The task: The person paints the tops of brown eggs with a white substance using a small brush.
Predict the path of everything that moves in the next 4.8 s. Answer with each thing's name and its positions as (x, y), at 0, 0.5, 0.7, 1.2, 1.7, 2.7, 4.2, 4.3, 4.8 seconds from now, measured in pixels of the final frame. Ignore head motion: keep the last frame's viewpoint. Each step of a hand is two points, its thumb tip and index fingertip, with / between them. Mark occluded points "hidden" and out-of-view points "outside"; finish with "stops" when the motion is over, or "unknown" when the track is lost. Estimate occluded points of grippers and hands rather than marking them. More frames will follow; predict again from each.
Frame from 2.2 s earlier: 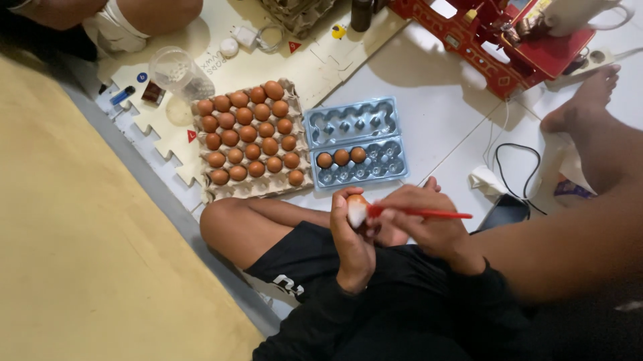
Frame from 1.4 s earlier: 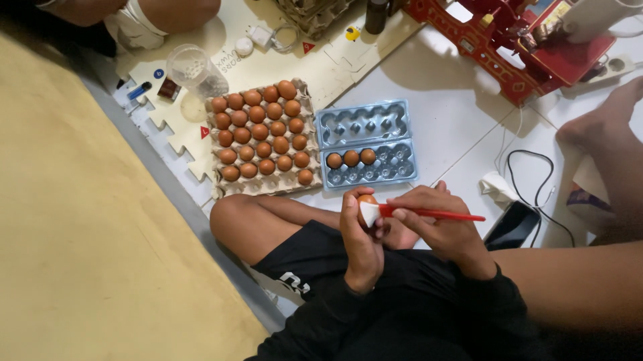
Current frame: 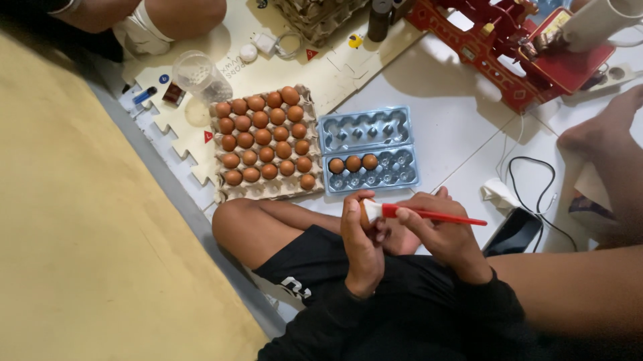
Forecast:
right hand: (398, 212)/(391, 210) (401, 209)/(392, 205) (405, 210)/(396, 207) (397, 219)/(395, 224) (394, 222)/(390, 228) (398, 211)/(393, 217) (407, 209)/(399, 203) (400, 225)/(390, 219) (398, 221)/(391, 213)

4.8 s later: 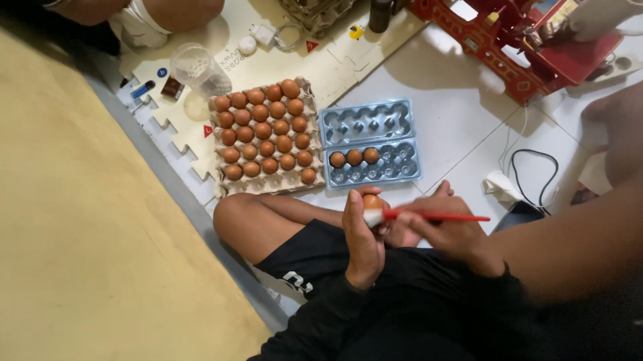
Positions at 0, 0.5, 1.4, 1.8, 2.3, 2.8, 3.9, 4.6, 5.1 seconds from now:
red brush with white bristles: (427, 216) (425, 215) (427, 221) (434, 205) (443, 209) (439, 211) (433, 215) stops
right hand: (400, 215)/(393, 207) (402, 213)/(391, 207) (398, 222)/(389, 222) (410, 201)/(397, 192) (419, 198)/(410, 193) (409, 199)/(405, 194) (400, 211)/(397, 205) (399, 207)/(398, 200) (398, 205)/(396, 198)

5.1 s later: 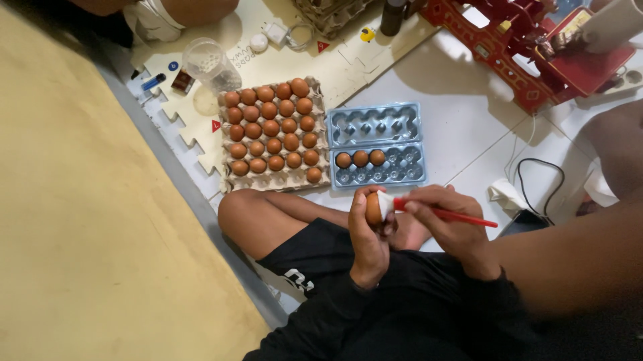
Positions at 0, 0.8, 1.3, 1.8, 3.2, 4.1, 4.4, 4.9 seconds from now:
right hand: (404, 206)/(402, 199) (403, 221)/(400, 216) (402, 218)/(398, 212) (405, 211)/(402, 203) (407, 203)/(405, 197) (398, 222)/(397, 216) (409, 203)/(408, 196) (408, 203)/(408, 196)

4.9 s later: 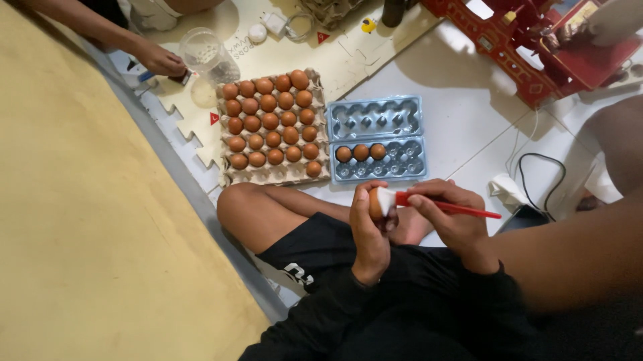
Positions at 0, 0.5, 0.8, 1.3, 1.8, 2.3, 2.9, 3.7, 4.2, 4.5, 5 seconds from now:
red brush with white bristles: (440, 206) (437, 207) (439, 208) (440, 209) (438, 216) (434, 220) (438, 213) (432, 214) (432, 217) (436, 207) (437, 205)
right hand: (411, 198)/(410, 192) (408, 198)/(407, 202) (409, 202)/(411, 209) (409, 206)/(412, 213) (409, 214)/(411, 216) (400, 219)/(402, 221) (414, 203)/(406, 204) (406, 207)/(398, 205) (404, 214)/(395, 210) (413, 198)/(405, 197) (411, 195)/(403, 202)

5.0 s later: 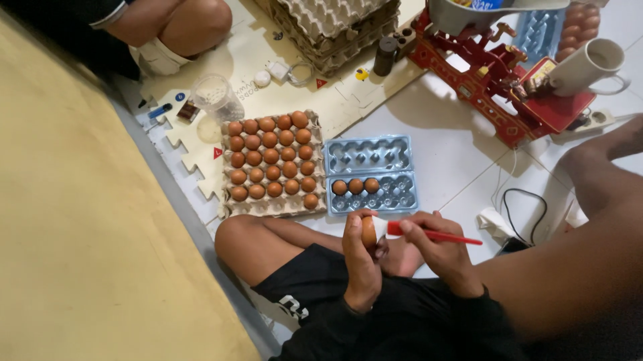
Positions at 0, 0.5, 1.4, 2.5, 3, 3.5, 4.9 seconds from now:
red brush with white bristles: (427, 234) (426, 238) (423, 246) (430, 237) (424, 240) (425, 242) (430, 239)
right hand: (403, 224)/(396, 231) (401, 230)/(397, 238) (397, 242)/(389, 241) (406, 227)/(398, 228) (401, 233)/(396, 232) (401, 235)/(392, 229) (415, 215)/(407, 238)

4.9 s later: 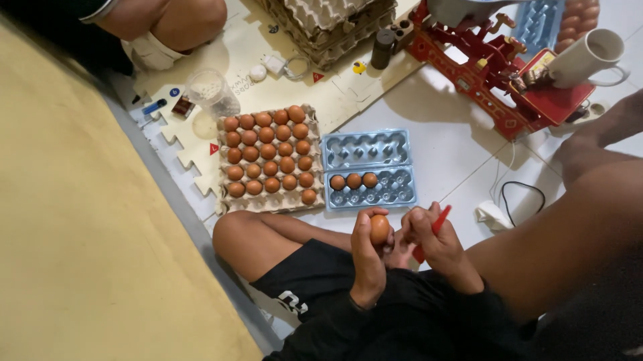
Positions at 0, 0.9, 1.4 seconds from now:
brown egg: (379, 229) (406, 202) (390, 187)
red brush with white bristles: (430, 235) (440, 204) (401, 182)
left hand: (363, 217)/(386, 217) (340, 209)/(334, 187) (339, 216)/(319, 173)
right hand: (414, 210)/(406, 234) (399, 217)/(409, 192) (384, 196)/(392, 186)

